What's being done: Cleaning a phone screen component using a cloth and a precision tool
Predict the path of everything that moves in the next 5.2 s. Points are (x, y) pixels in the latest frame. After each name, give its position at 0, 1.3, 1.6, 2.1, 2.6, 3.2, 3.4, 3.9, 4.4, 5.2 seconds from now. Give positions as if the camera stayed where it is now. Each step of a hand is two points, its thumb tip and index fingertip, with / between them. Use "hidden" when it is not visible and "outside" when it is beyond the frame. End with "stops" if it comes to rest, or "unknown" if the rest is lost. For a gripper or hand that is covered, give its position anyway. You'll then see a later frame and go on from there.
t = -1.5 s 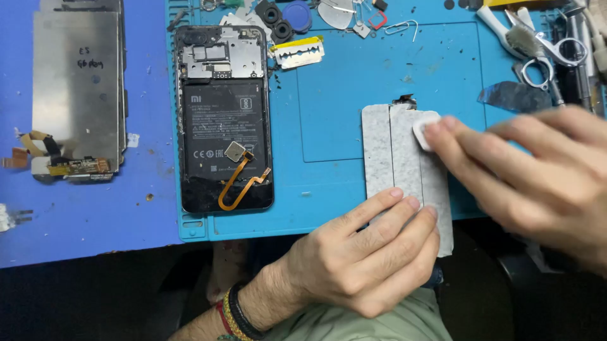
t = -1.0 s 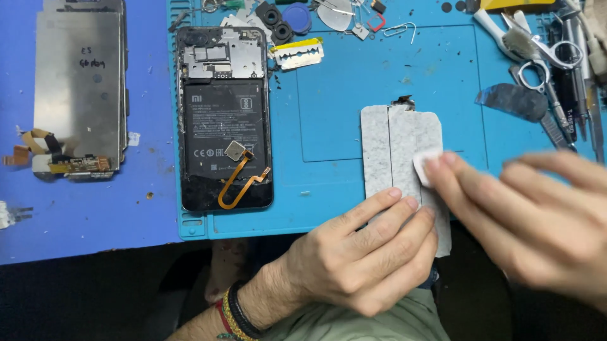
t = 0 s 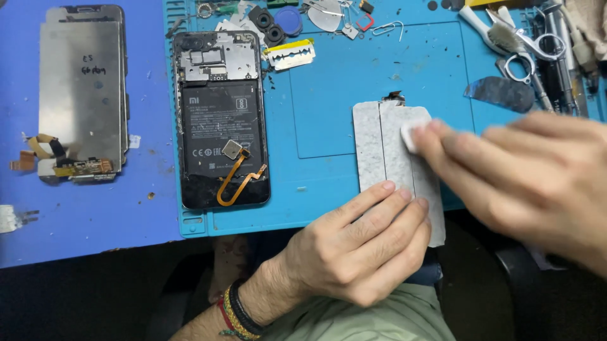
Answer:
phone screen covered in white tape strips: (397, 174) (394, 176) (395, 175) (393, 176) (393, 176) (393, 177) (391, 177) (394, 177) (396, 176) (416, 180)
small white plastic plate with holes: (416, 135) (389, 112) (388, 122) (386, 176) (361, 123) (366, 152) (367, 177) (361, 116) (376, 188) (369, 117)
left hand: (417, 247)/(427, 225) (413, 248)/(420, 233) (411, 251)/(421, 233) (411, 246)/(414, 235) (408, 248)/(421, 232) (404, 249)/(416, 236) (414, 253)/(411, 242) (411, 251)/(420, 235) (415, 253)/(415, 246) (433, 240)/(438, 221)
right hand: (443, 157)/(421, 126) (411, 118)/(398, 103) (408, 133)/(397, 118) (424, 211)/(388, 164) (388, 130)/(367, 113) (407, 174)/(373, 146) (405, 203)/(370, 167) (388, 118)/(367, 109) (421, 225)/(374, 179) (410, 139)/(378, 117)

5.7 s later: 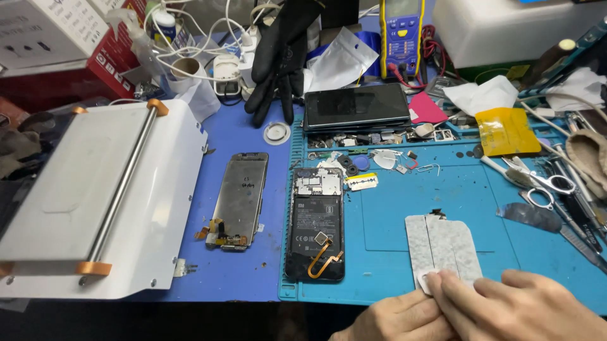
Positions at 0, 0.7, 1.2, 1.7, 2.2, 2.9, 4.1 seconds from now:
phone screen covered in white tape strips: (448, 275) (432, 271) (432, 271) (435, 272) stops
small white plastic plate with holes: (429, 282) (429, 271) (431, 245) (442, 258) (449, 251) (465, 250) (456, 266)
right hand: (459, 311)/(436, 277) (472, 306)/(433, 263) (472, 262)/(434, 237) (475, 279)/(443, 248) (489, 269)/(453, 244) (496, 273)/(468, 243) (494, 291)/(460, 257)

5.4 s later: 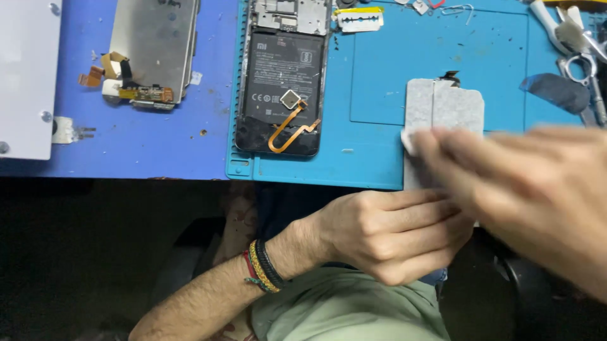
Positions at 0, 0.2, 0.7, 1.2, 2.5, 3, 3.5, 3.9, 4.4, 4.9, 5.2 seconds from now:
phone screen covered in white tape strips: (444, 153) (444, 154) (444, 151) (455, 149) outside (486, 152) (460, 148) (448, 146) (442, 146) stops
small white plastic plate with holes: (415, 141) (426, 157) (416, 117) (427, 89) outside (549, 112) (512, 130) (471, 159) (464, 136) (467, 104) (465, 102)
left hand: (447, 247)/(469, 231) (447, 245)/(466, 234) (453, 241)/(468, 228) (456, 245)/(477, 228) outside (494, 206)/(490, 197) (479, 219)/(479, 204) (466, 206)/(464, 199) (459, 204)/(460, 200) stops
right hand: (450, 165)/(421, 131) (467, 192)/(433, 146) (447, 135)/(426, 114) (502, 79)/(455, 94) outside (573, 114)/(571, 105) (534, 150)/(523, 129) (525, 199)/(474, 155) (507, 169)/(469, 129) (509, 130)/(468, 97) (502, 125)/(469, 100)

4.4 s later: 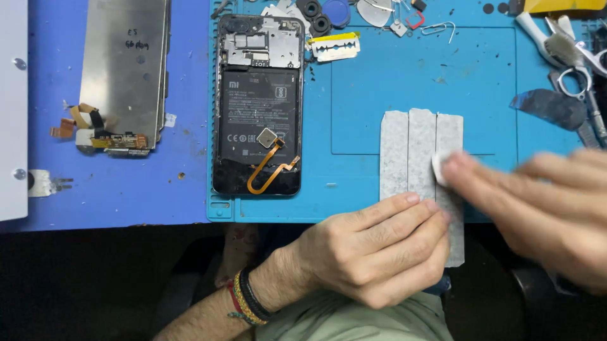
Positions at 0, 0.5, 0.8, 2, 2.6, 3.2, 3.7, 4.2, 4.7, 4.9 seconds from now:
small white plastic plate with holes: (447, 169) (447, 136) (445, 134) (454, 187) (448, 218) (425, 152) (425, 215) (424, 136) (424, 200) (421, 119)
left hand: (439, 253)/(443, 242) (441, 247)/(441, 242) (441, 250)/(444, 244) (445, 257)/(448, 241) (436, 259)/(437, 247) (435, 273)/(431, 265) (431, 269)/(428, 262) (434, 260)/(418, 265) (429, 268)/(410, 269) (430, 262)/(420, 262)
right hand: (492, 204)/(451, 161) (492, 164)/(448, 128) (485, 157)/(449, 132) (501, 234)/(460, 180) (506, 285)/(453, 217) (455, 177)/(423, 151) (475, 272)/(427, 219) (448, 165)/(416, 138) (463, 250)/(419, 201) (447, 140)/(417, 118)

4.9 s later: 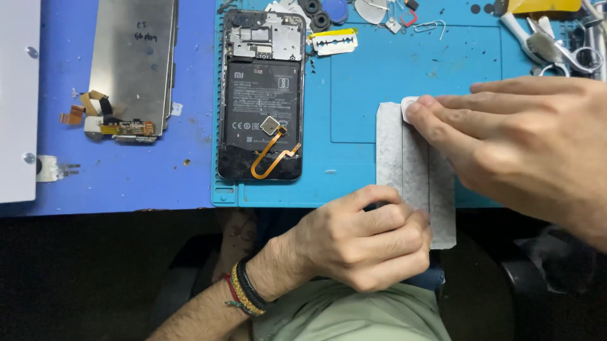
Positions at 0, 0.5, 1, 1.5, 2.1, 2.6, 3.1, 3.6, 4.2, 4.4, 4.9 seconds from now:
small white plastic plate with holes: (415, 111) (413, 191) (401, 127) (392, 189) (389, 173) (382, 135) (391, 184) (398, 114) (401, 146) (404, 181) (429, 129)
left hand: (424, 237)/(415, 241) (421, 241)/(403, 251) (422, 243)/(413, 248) (414, 245)/(410, 244) (409, 245)/(414, 236) (402, 246)/(418, 234) (414, 241)/(407, 241) (407, 242)/(426, 228) (405, 242)/(427, 230) (410, 240)/(425, 230) (416, 234)/(426, 230)
right hand: (439, 130)/(411, 110) (451, 238)/(411, 194) (424, 146)/(401, 128) (427, 231)/(390, 191) (425, 216)/(387, 175) (414, 169)/(375, 137) (420, 233)/(389, 189) (428, 130)/(396, 116) (434, 171)/(398, 144) (433, 224)/(403, 183) (455, 158)/(424, 131)

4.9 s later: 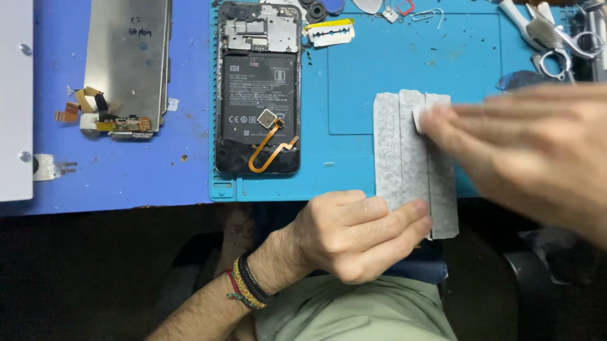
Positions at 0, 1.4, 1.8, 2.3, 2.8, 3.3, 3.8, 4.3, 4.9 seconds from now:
phone screen covered in white tape strips: (415, 164) (419, 161) (418, 159) (417, 161) (414, 163) (423, 164) (435, 170) (569, 173) (436, 109)
small white plastic plate with holes: (427, 118) (434, 107) (436, 130) (401, 145) (394, 168) (383, 117) (499, 93) (506, 92) (506, 92)
left hand: (416, 226)/(426, 222) (417, 228)/(429, 219) (421, 226)/(429, 218) (411, 228)/(429, 218) (410, 228)/(427, 222) (418, 231)/(429, 219) (429, 228)/(444, 220) (484, 161)/(423, 53) (360, 92)/(363, 72)
right hand: (455, 148)/(422, 121) (459, 129)/(436, 106) (478, 182)/(438, 127) (439, 178)/(401, 145) (427, 205)/(397, 171) (425, 149)/(393, 126) (560, 138)/(523, 96) (604, 216)/(551, 147) (549, 247)/(518, 224)

